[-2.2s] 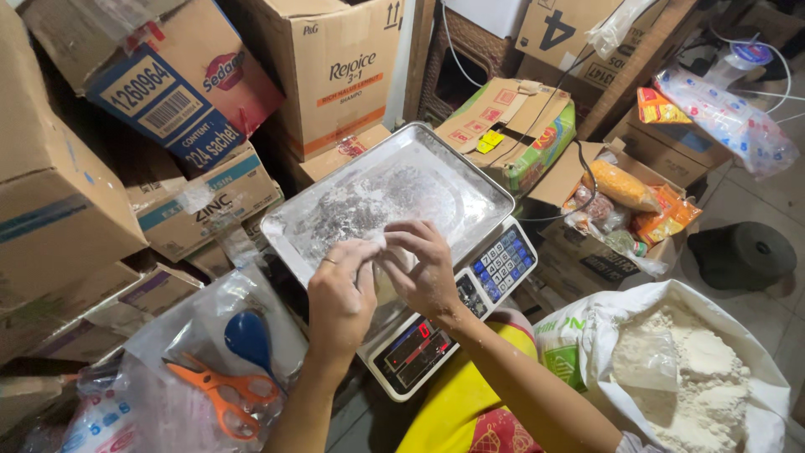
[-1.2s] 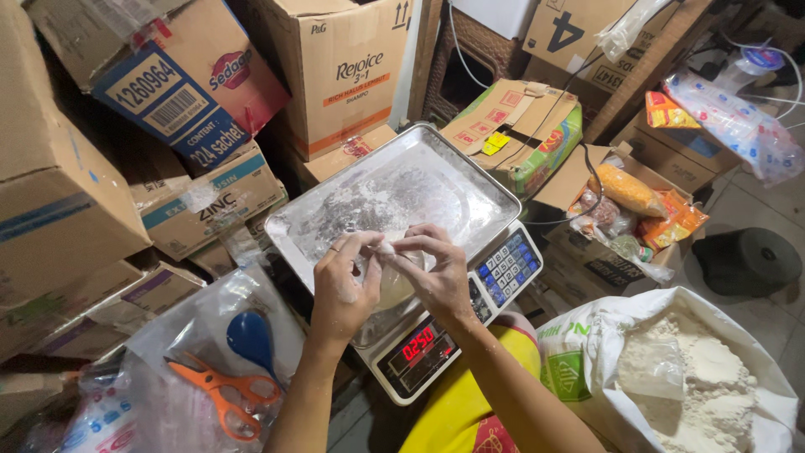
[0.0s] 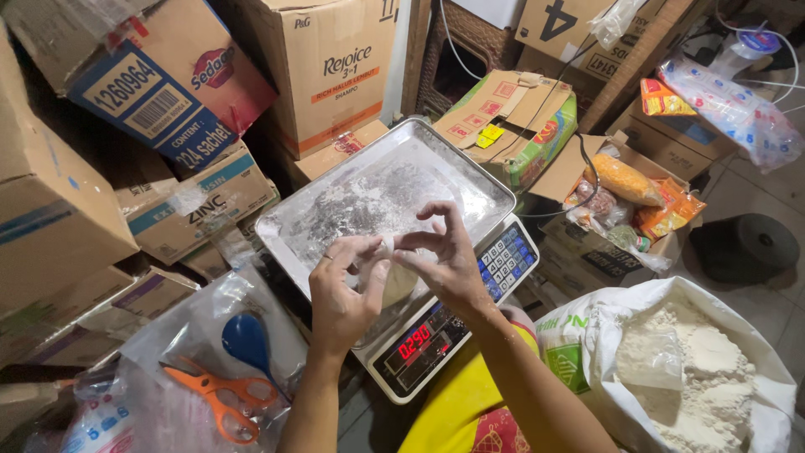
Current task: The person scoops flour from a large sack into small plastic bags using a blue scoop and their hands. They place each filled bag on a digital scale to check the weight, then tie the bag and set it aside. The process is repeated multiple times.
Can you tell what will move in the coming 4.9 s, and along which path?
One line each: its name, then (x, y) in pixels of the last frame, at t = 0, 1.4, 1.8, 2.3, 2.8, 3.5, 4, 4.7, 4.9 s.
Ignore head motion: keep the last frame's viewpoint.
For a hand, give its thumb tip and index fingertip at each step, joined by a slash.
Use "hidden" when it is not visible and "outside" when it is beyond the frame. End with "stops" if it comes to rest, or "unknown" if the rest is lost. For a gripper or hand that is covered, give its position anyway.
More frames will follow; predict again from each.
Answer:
small knotted bag of flour: (394, 277) (391, 263) (400, 271) (412, 291) (529, 349) outside outside hidden hidden
left hand: (377, 258)/(379, 242) (383, 242)/(387, 236) (399, 243)/(399, 245) (399, 251)/(404, 248) (520, 281)/(536, 294) outside outside outside outside
right hand: (399, 257)/(421, 218) (388, 236)/(390, 237) (403, 220)/(398, 242) (410, 233)/(420, 246) (560, 400)/(535, 292) outside outside outside outside

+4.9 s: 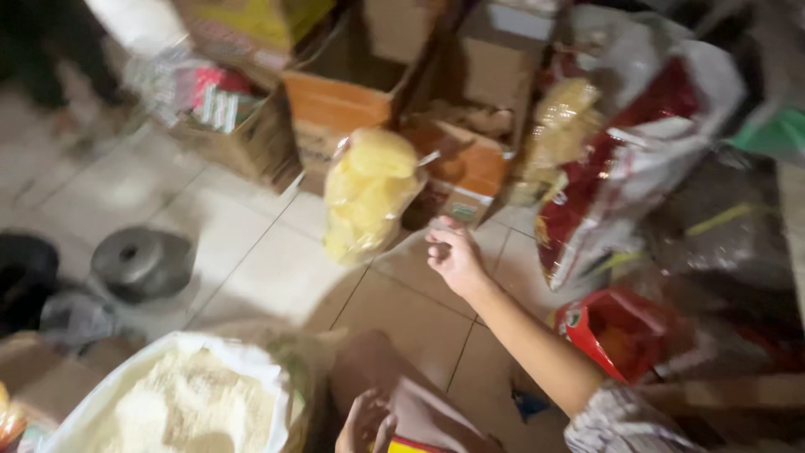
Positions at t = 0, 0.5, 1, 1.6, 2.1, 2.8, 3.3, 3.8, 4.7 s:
left hand: (395, 406)/(379, 381) outside outside outside outside outside outside outside unknown
right hand: (437, 232)/(444, 218) (318, 356)/(313, 329) outside outside outside outside outside outside outside

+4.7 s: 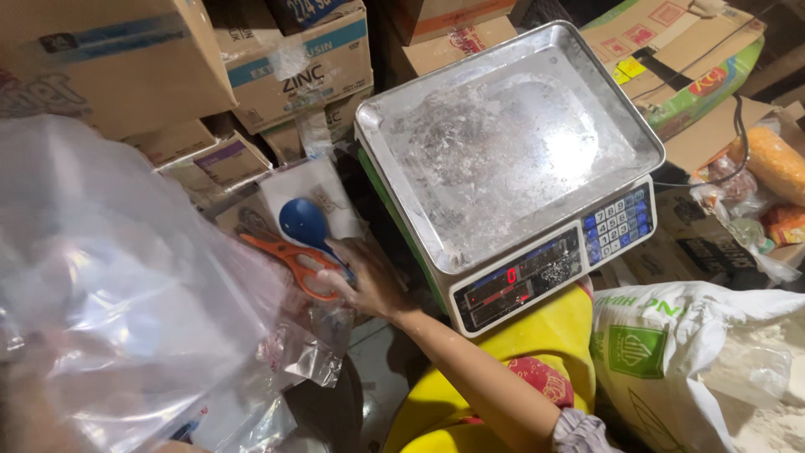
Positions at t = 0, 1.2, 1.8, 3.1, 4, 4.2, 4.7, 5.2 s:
large clear plastic bag: hidden (433, 273) (534, 324) (626, 435) outside outside outside outside
pack of clear plastic bags: (132, 283) (250, 310) (279, 301) hidden hidden hidden hidden hidden
left hand: (83, 357)/(70, 364) (314, 255)/(269, 251) (373, 259)/(349, 241) (664, 442)/(659, 449) (659, 409)/(659, 425) (699, 434)/outside (670, 413)/(664, 426) (671, 411)/(681, 396)
right hand: (320, 279)/(323, 240) (450, 296)/(477, 302) (600, 361)/(607, 385) outside outside outside outside outside

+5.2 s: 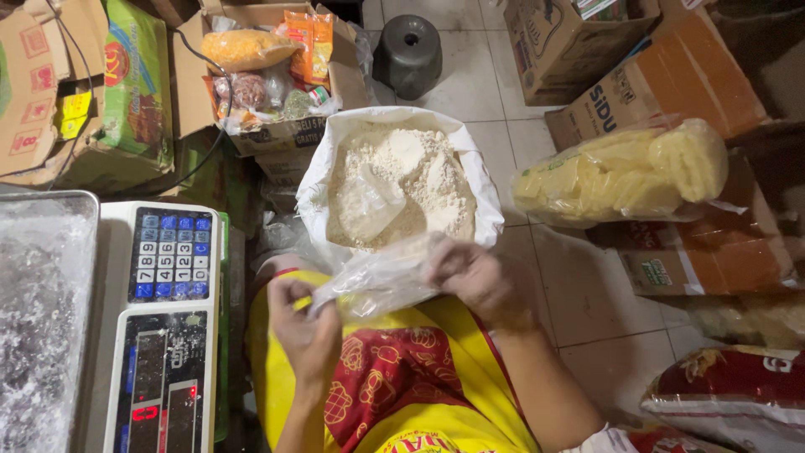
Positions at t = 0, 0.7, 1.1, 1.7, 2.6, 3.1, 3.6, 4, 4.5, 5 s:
large clear plastic bag: (375, 287) (297, 321) (296, 330) (300, 338) (306, 340) (295, 287) (335, 233) (353, 190) (324, 180) (270, 213)
clear plastic scoop cup: (370, 205) (367, 195) (371, 195) (393, 191) (391, 205) (397, 207) (422, 145) (388, 105) (444, 54) (425, 183)
left hand: (335, 301)/(318, 293) (254, 359)/(245, 310) (244, 371)/(239, 323) (248, 374)/(252, 329) (255, 380)/(256, 331) (231, 318)/(241, 251) (333, 183)/(338, 158) (355, 161)/(350, 91) (289, 189)/(274, 105) (239, 237)/(210, 144)
right hand: (435, 282)/(427, 265) (357, 237)/(351, 186) (364, 233)/(362, 174) (401, 238)/(410, 152) (394, 223)/(406, 181) (428, 179)/(427, 177) (459, 108)/(463, 91) (366, 155)/(377, 41) (455, 87)/outside (423, 228)/(442, 163)

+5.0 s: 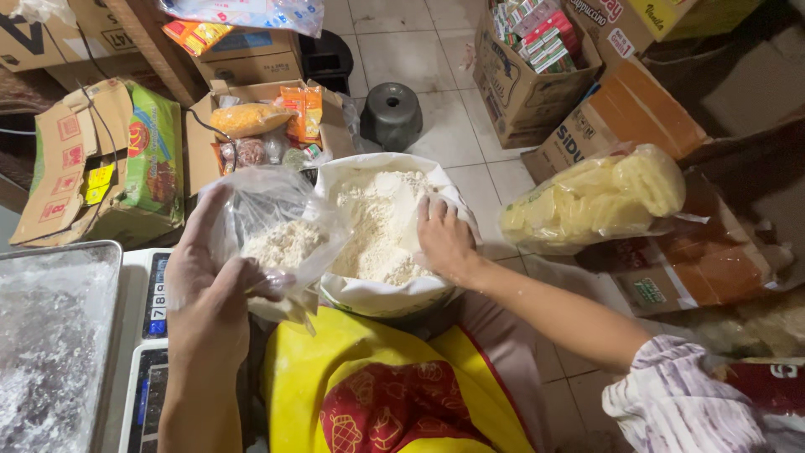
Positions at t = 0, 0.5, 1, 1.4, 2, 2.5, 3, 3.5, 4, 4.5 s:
large clear plastic bag: (277, 242) (278, 281) (280, 259) (300, 232) (333, 219) (311, 209) (270, 245) (261, 275) (273, 267) (289, 259)
clear plastic scoop cup: (415, 216) (410, 243) (396, 248) (412, 175) (355, 122) (386, 78) (411, 169) (407, 216) (404, 241) (401, 237)
left hand: (252, 263)/(227, 189) (251, 299)/(229, 227) (255, 273)/(232, 209) (286, 226)/(265, 175) (322, 182)/(309, 107) (280, 208)/(260, 132) (233, 256)/(208, 169) (224, 298)/(199, 208) (238, 297)/(216, 208) (255, 266)/(233, 176)
right hand: (417, 258)/(428, 197) (395, 261)/(411, 224) (417, 230)/(427, 210) (442, 149)/(452, 122) (324, 161)/(315, 71) (390, 109)/outside (411, 193)/(400, 161) (410, 234)/(396, 191) (404, 252)/(403, 213) (430, 215)/(433, 189)

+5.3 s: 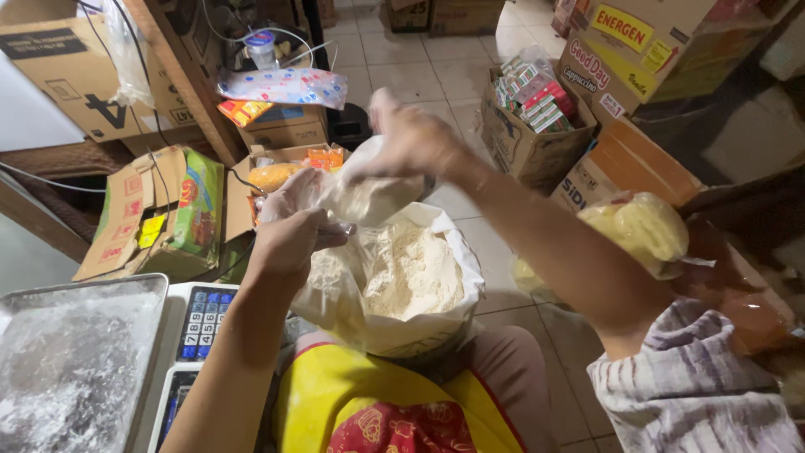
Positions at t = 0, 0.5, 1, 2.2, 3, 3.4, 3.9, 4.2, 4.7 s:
large clear plastic bag: (324, 258) (341, 260) (329, 239) (315, 247) outside (18, 383) stops
clear plastic scoop cup: (371, 186) (320, 179) (414, 152) hidden hidden hidden (405, 285) stops
left hand: (323, 216)/(314, 168) (313, 216)/(306, 155) (297, 229)/(290, 173) (254, 253)/(242, 186) outside outside outside outside outside
right hand: (349, 183)/(378, 119) (312, 197)/(286, 99) (419, 144)/(455, 86) (343, 191)/(349, 172) outside outside (65, 361)/(72, 337) (127, 417)/(122, 404) outside

